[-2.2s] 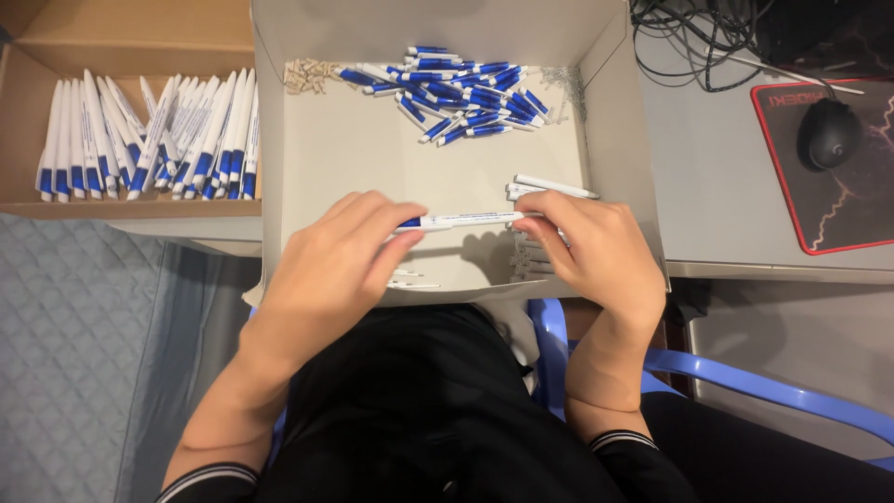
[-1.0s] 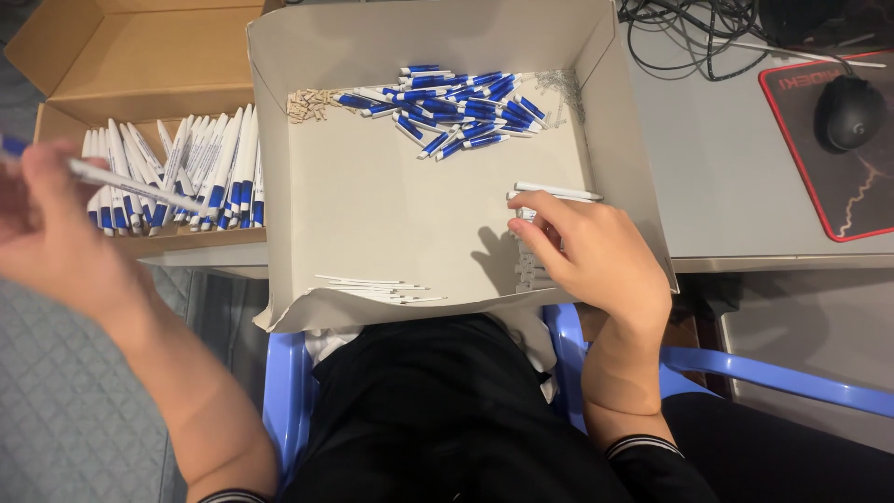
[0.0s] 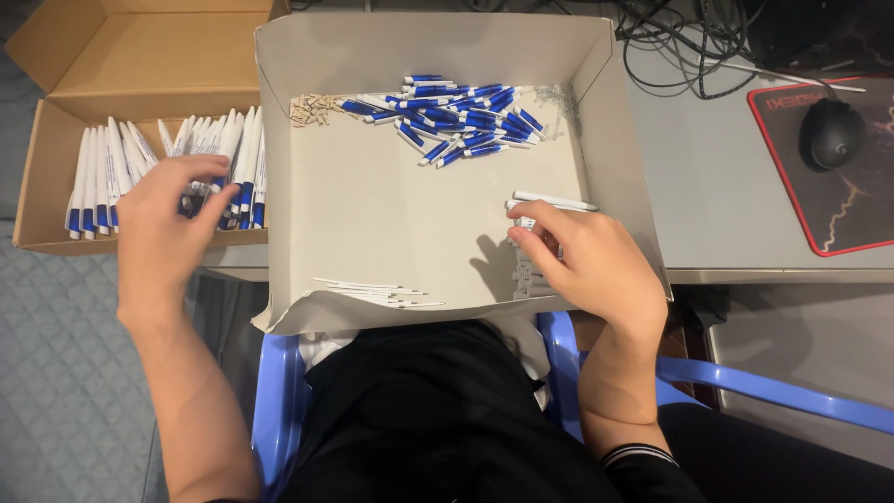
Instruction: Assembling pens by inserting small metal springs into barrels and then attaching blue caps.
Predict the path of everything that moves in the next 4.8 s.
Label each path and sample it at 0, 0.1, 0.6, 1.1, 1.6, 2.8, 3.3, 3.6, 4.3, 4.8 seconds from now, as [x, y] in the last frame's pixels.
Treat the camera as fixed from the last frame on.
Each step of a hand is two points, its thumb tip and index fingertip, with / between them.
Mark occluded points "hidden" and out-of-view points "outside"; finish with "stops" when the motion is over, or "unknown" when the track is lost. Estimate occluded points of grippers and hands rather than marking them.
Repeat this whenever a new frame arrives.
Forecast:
thin white ink refill: hidden hidden hidden hidden hidden [392, 216] [397, 210] [394, 208] [398, 201] [403, 198]
left hand: [229, 185]/[224, 177] [240, 194]/[233, 181] [299, 185]/[296, 166] [362, 293]/[370, 275] [361, 292]/[361, 291] [371, 211]/[363, 213] [372, 201]/[364, 212] [368, 199]/[360, 212] [372, 198]/[364, 208] [386, 201]/[371, 207]
right hand: [520, 235]/[514, 221] [520, 234]/[514, 221] [519, 235]/[513, 226] [520, 232]/[508, 220] [518, 231]/[507, 219] [522, 238]/[510, 219] [564, 130]/[561, 126] [565, 125]/[563, 131] [529, 134]/[521, 136] [455, 197]/[458, 204]

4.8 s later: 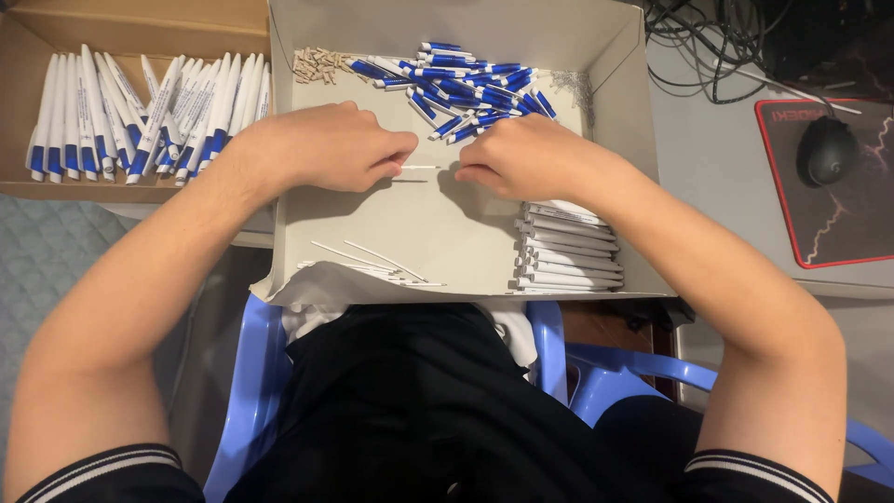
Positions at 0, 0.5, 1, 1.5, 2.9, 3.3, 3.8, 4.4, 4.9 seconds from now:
thin white ink refill: [415, 168] [423, 169] [424, 170] [435, 169] [440, 154] [443, 152] [448, 150] [446, 145] [437, 130]
small metal spring: [448, 168] [448, 169] [446, 172] [443, 169] [471, 151] [471, 150] [470, 147] hidden hidden
white pen barrel: hidden hidden hidden hidden hidden hidden hidden [486, 147] [465, 138]
left hand: [397, 169]/[379, 174] [401, 168]/[388, 174] [403, 169]/[389, 174] [427, 168]/[410, 167] [422, 156]/[419, 150] [420, 158]/[467, 131] [422, 154]/[432, 142] [423, 146]/[420, 142] [420, 133]/[448, 121]
right hand: [469, 172]/[470, 180] [462, 175]/[474, 184] [459, 180]/[465, 185] [455, 177]/[462, 180] [545, 161]/[536, 174] [559, 172]/[556, 186] [533, 151]/[538, 152] [487, 156]/[487, 145] [472, 146]/[478, 138]

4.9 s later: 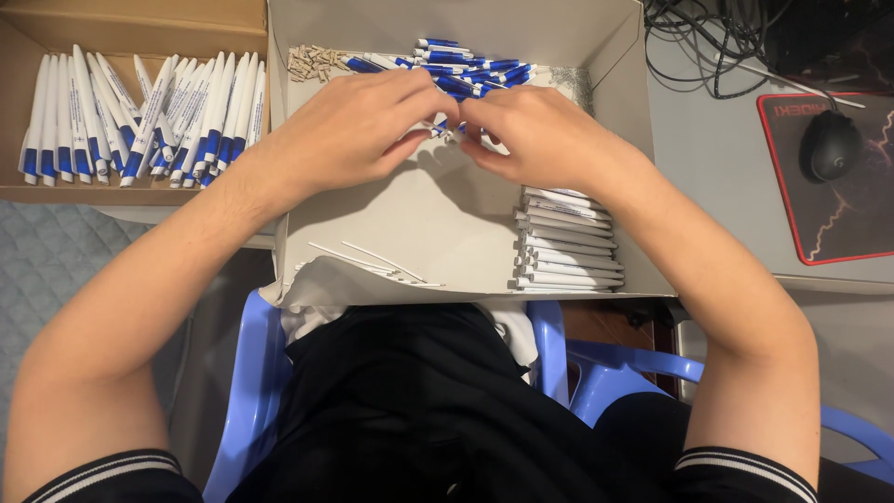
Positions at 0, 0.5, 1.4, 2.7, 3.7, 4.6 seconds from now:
white pen barrel: [462, 136] [458, 137] [462, 175] stops
left hand: [417, 131]/[445, 119] [400, 97]/[411, 85] [363, 116]/[373, 129] [338, 70]/[354, 65] [320, 67]/[330, 73] [457, 140]/[464, 142]
right hand: [470, 144]/[476, 136] [465, 145]/[467, 134] [462, 171]/[482, 173] [460, 169]/[463, 171] [459, 171]/[464, 172] [456, 178]/[456, 168]

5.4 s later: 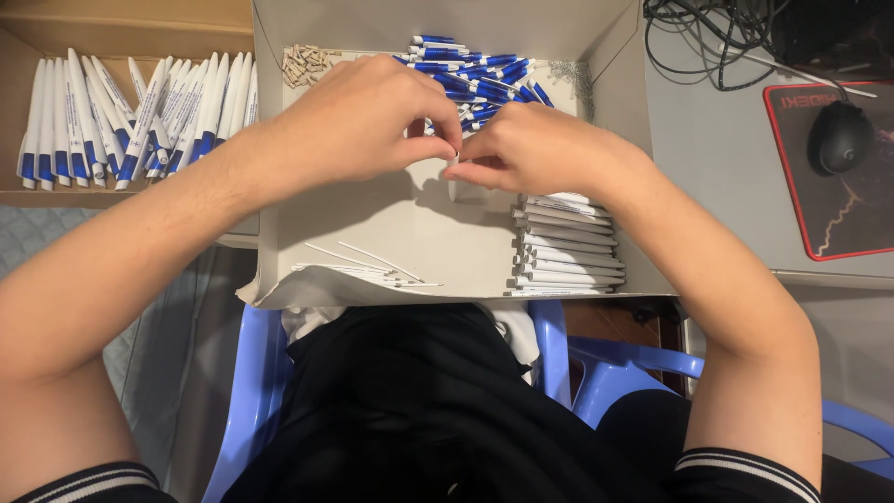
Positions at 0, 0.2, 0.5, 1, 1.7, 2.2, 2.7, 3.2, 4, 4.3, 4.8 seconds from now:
white pen barrel: [454, 176] [454, 175] [452, 174] [453, 174] [456, 169] [461, 143] [464, 138] [492, 122] [518, 186] [518, 182] [517, 189]
blue pen cap with white clip: [358, 73] [358, 73] [358, 73] [358, 73] [368, 46] [402, 84] [426, 116] [428, 123] [456, 189] [458, 184] [458, 196]
left hand: [444, 145]/[448, 155] [445, 148]/[449, 155] [446, 156]/[447, 158] [344, 61]/[353, 62] [338, 51]/[343, 45] [400, 90]/[399, 76] [411, 111]/[411, 99] [421, 132]/[419, 109] outside outside [431, 211]/[426, 173]
right hand: [451, 178]/[470, 184] [451, 178]/[473, 184] [450, 177]/[488, 184] [450, 176]/[493, 184] [453, 166]/[499, 173] [461, 152]/[502, 159] [465, 147]/[508, 152] [471, 133]/[478, 129] [497, 192]/[494, 181] [499, 189]/[492, 179] [498, 197]/[487, 189]

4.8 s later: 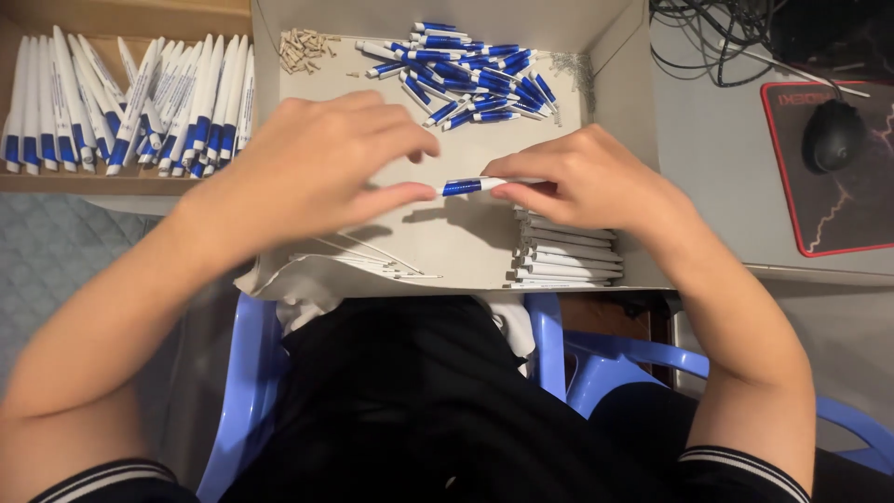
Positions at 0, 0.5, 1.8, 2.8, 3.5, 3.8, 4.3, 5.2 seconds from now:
white pen barrel: [520, 182] [512, 179] [495, 171] [499, 178] stops
blue pen cap with white clip: [461, 187] [436, 179] [400, 168] [411, 169] [422, 169] stops
left hand: [434, 201]/[429, 163] [437, 191]/[451, 177] [420, 177]/[428, 169] [402, 187]/[400, 162] [414, 187]/[414, 174] [406, 187]/[410, 175] [413, 187]/[414, 185] [402, 179]/[411, 170]
right hand: [501, 189]/[489, 181] [493, 184]/[480, 183] [541, 191]/[522, 159] [559, 189]/[543, 177] [563, 186]/[550, 188] [560, 191]/[547, 193] [560, 182]/[554, 183] [559, 184]/[553, 191]

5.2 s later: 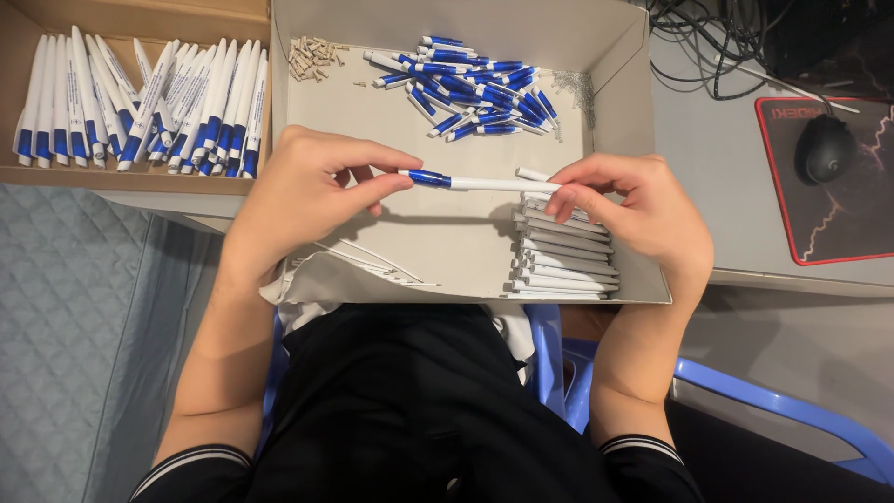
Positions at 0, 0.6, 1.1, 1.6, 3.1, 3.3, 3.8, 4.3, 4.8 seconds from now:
blue pen cap with white clip: [427, 177] [430, 187] [428, 179] [427, 180] [430, 185] [432, 187] [433, 186] [434, 193] [438, 195]
left hand: [409, 181]/[417, 173] [416, 194]/[427, 184] [413, 186]/[426, 176] [414, 187]/[427, 177] [416, 191]/[429, 183] [416, 194]/[429, 184] [417, 191]/[430, 183] [417, 200]/[430, 193] [420, 201]/[435, 194]
right hand: [560, 188]/[554, 195] [566, 182]/[556, 201] [562, 192]/[556, 201] [564, 189]/[556, 220] [558, 199]/[557, 231] [562, 196]/[558, 234] [552, 208]/[556, 241] [560, 199]/[554, 241] [556, 201]/[536, 198]

